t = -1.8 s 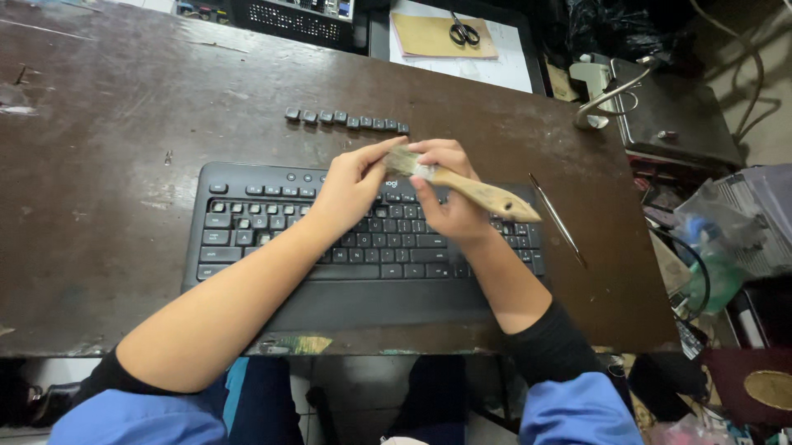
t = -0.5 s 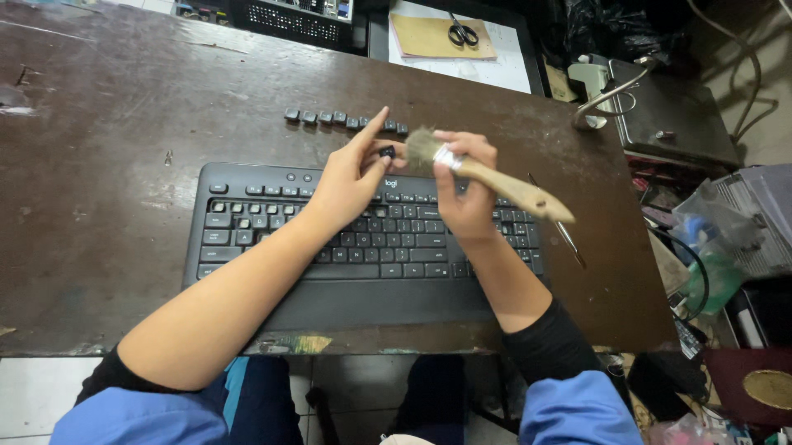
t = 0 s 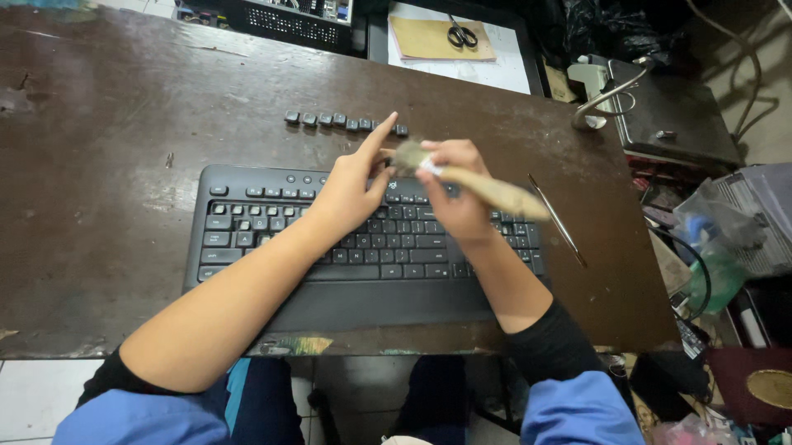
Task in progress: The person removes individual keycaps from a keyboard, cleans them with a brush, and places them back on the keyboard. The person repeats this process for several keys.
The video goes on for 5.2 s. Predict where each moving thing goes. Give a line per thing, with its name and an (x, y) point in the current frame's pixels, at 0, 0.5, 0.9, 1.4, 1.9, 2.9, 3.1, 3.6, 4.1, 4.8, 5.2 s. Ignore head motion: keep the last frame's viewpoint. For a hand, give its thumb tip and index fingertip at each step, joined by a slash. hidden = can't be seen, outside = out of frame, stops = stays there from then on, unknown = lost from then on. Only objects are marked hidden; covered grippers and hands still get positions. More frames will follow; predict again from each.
wooden-handled paintbrush: (470, 180) (474, 181) (458, 165) (472, 169) (451, 194) (442, 179) (467, 196) (439, 179) (461, 181) (471, 183) (451, 206)
black keycap: (387, 161) (388, 161) (388, 159) (386, 157) (387, 150) (388, 150) (387, 151) (383, 144) (389, 161) (389, 156) (386, 146)
left hand: (387, 173)/(395, 114) (388, 172)/(400, 116) (386, 174)/(400, 125) (386, 163)/(403, 122) (384, 158)/(407, 139) (383, 159)/(402, 129) (387, 157)/(404, 131) (380, 153)/(400, 133) (385, 167)/(396, 153) (389, 156)/(403, 139) (391, 148)/(401, 133)
right hand: (414, 171)/(429, 165) (419, 169)/(432, 163) (415, 161)/(427, 153) (421, 164)/(434, 155) (402, 194)/(413, 185) (403, 179)/(404, 178) (419, 172)/(420, 168) (400, 179)/(402, 175) (412, 168)/(416, 163) (416, 167)/(420, 162) (398, 182)/(401, 176)

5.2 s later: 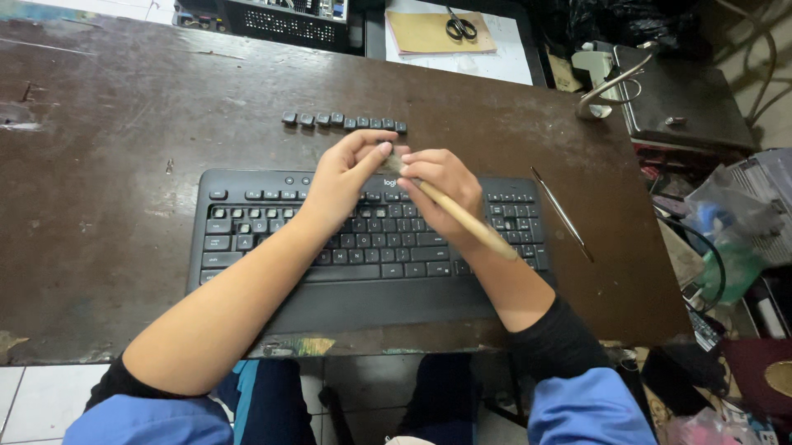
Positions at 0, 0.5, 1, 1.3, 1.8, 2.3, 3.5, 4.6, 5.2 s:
wooden-handled paintbrush: (448, 204) (454, 188) (480, 160) (469, 165) (471, 158) (482, 173) stops
black keycap: (382, 145) (380, 146) (396, 171) (391, 172) (384, 151) (394, 172) (394, 166) (384, 211) (382, 209)
left hand: (387, 147)/(397, 131) (390, 152)/(376, 141) (407, 185)/(390, 163) (402, 189)/(392, 164) (386, 137)/(386, 161) (395, 158)/(386, 178) (387, 169)/(389, 162) (383, 218)/(381, 175) (377, 215)/(374, 176)
right hand: (394, 181)/(397, 175) (412, 168)/(424, 146) (432, 156)/(452, 125) (423, 163)/(444, 125) (466, 164)/(478, 151) (385, 186)/(396, 149) (398, 173)/(391, 157) (393, 217)/(390, 206) (391, 214)/(386, 204)

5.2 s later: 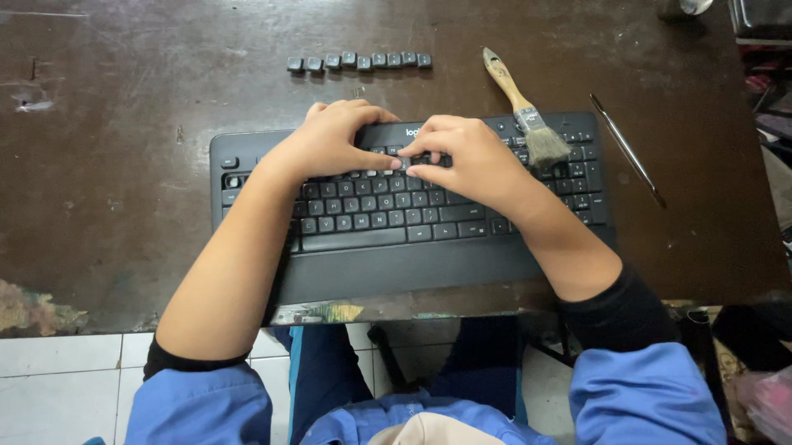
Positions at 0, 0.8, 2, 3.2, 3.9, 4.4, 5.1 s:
wooden-handled paintbrush: (523, 109) (523, 109) (523, 109) (501, 59) (467, 86) (468, 71) (504, 58)
black keycap: (424, 61) (424, 61) (424, 61) (424, 61) (424, 61) (401, 106) (367, 88)
left hand: (397, 171)/(394, 124) (398, 163)/(394, 123) (397, 170)/(394, 127) (392, 121)/(393, 119) (382, 111)/(383, 98) (378, 121)/(410, 113) (383, 99)/(363, 98)
right hand: (414, 170)/(407, 158) (411, 173)/(407, 159) (405, 177)/(412, 170) (498, 75)/(507, 53) (478, 92)/(459, 79) (480, 84)/(463, 56) (488, 52)/(469, 54)

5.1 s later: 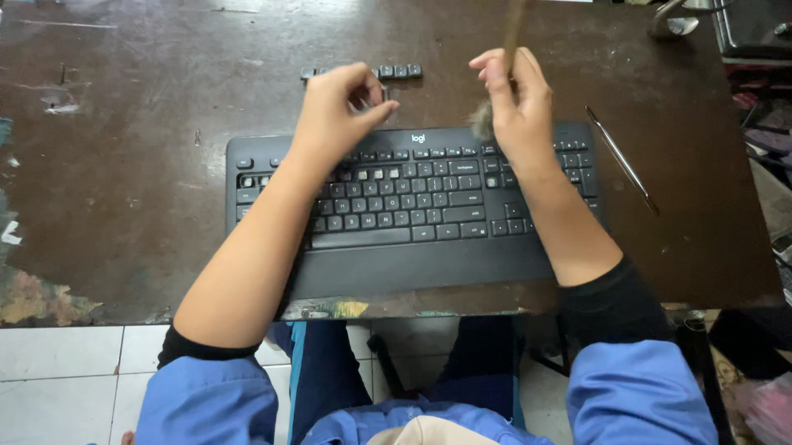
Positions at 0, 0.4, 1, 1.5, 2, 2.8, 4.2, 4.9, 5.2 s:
wooden-handled paintbrush: (506, 68) (500, 83) (500, 103) (484, 113) (487, 133) (474, 148) (489, 110) (490, 106) (495, 125)
black keycap: (379, 95) (384, 96) (397, 109) (396, 107) (396, 104) hidden (400, 112) (406, 102) (405, 103)
left hand: (392, 107)/(374, 105) (397, 113)/(398, 82) (404, 127)/(402, 103) (393, 136)/(396, 107) (400, 124)/(396, 101) (392, 135)/(400, 106) (398, 130)/(409, 87) (399, 125)/(407, 87) (397, 128)/(398, 111)
right hand: (491, 64)/(474, 67) (473, 89)/(470, 98) (456, 96)/(455, 98) (434, 109)/(434, 108) (432, 125)/(434, 122) (425, 139)/(428, 135) (442, 102)/(445, 105) (447, 99)/(449, 99) (441, 117)/(440, 117)

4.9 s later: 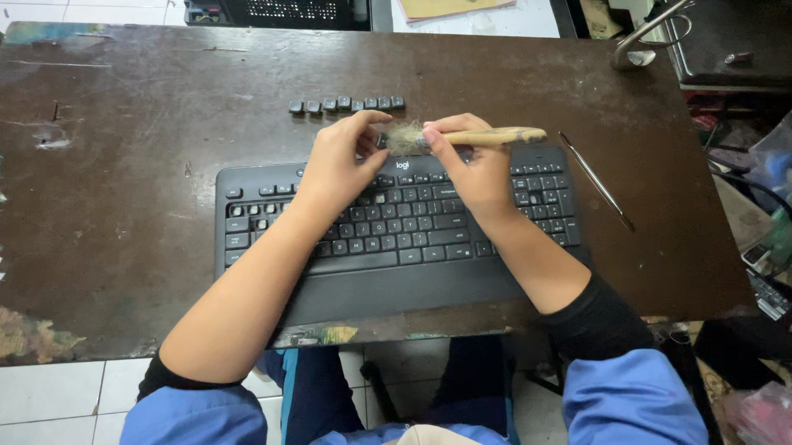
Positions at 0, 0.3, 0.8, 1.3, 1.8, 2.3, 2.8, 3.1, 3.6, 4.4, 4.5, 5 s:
wooden-handled paintbrush: (465, 137) (471, 156) (464, 137) (471, 130) (456, 168) (460, 159) (458, 141) (458, 165) (449, 146) (455, 165) (440, 175) (450, 177)
left hand: (384, 154)/(389, 119) (382, 157)/(382, 141) (387, 155)/(383, 135) (384, 160)/(385, 139) (382, 167)/(383, 142) (383, 166)/(376, 149) (387, 161)/(384, 141) (382, 167)/(381, 144) (386, 162)/(382, 143) (386, 168)/(377, 153) stops
right hand: (427, 131)/(429, 131) (421, 148)/(420, 147) (427, 132)/(430, 132) (428, 129)/(428, 129) (408, 160)/(412, 159) (412, 153)/(414, 152) (414, 140)/(420, 142) (409, 159)/(409, 158) (414, 142)/(419, 142) (410, 158)/(411, 157) (401, 168)/(403, 165) (403, 171)/(406, 166)

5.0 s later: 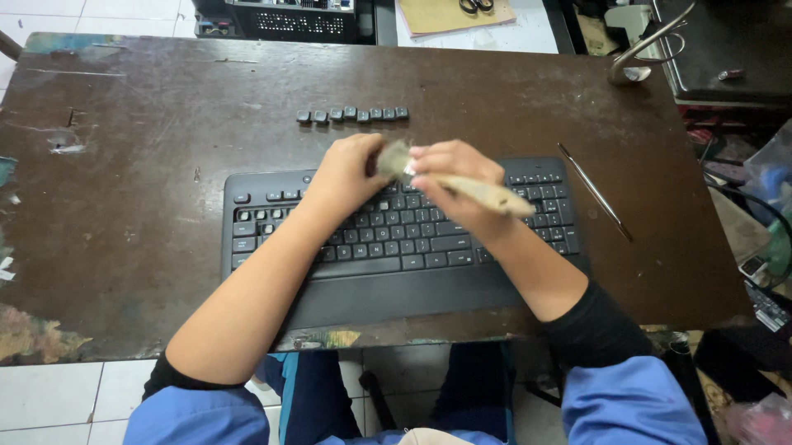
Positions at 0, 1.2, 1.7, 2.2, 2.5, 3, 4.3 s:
wooden-handled paintbrush: (453, 184) (459, 158) (451, 175) (459, 161) (454, 167) (462, 148) (457, 150)
left hand: (384, 175)/(381, 158) (386, 172)/(387, 151) (383, 177)/(389, 150) (390, 169)/(389, 148) (387, 173)/(391, 146) (388, 170)/(398, 127) (396, 173)/(404, 138)
right hand: (408, 177)/(411, 173) (414, 156)/(417, 155) (407, 170)/(409, 167) (416, 155)/(419, 160) (411, 165)/(413, 163) (423, 145)/(426, 147) (425, 143)/(431, 150)

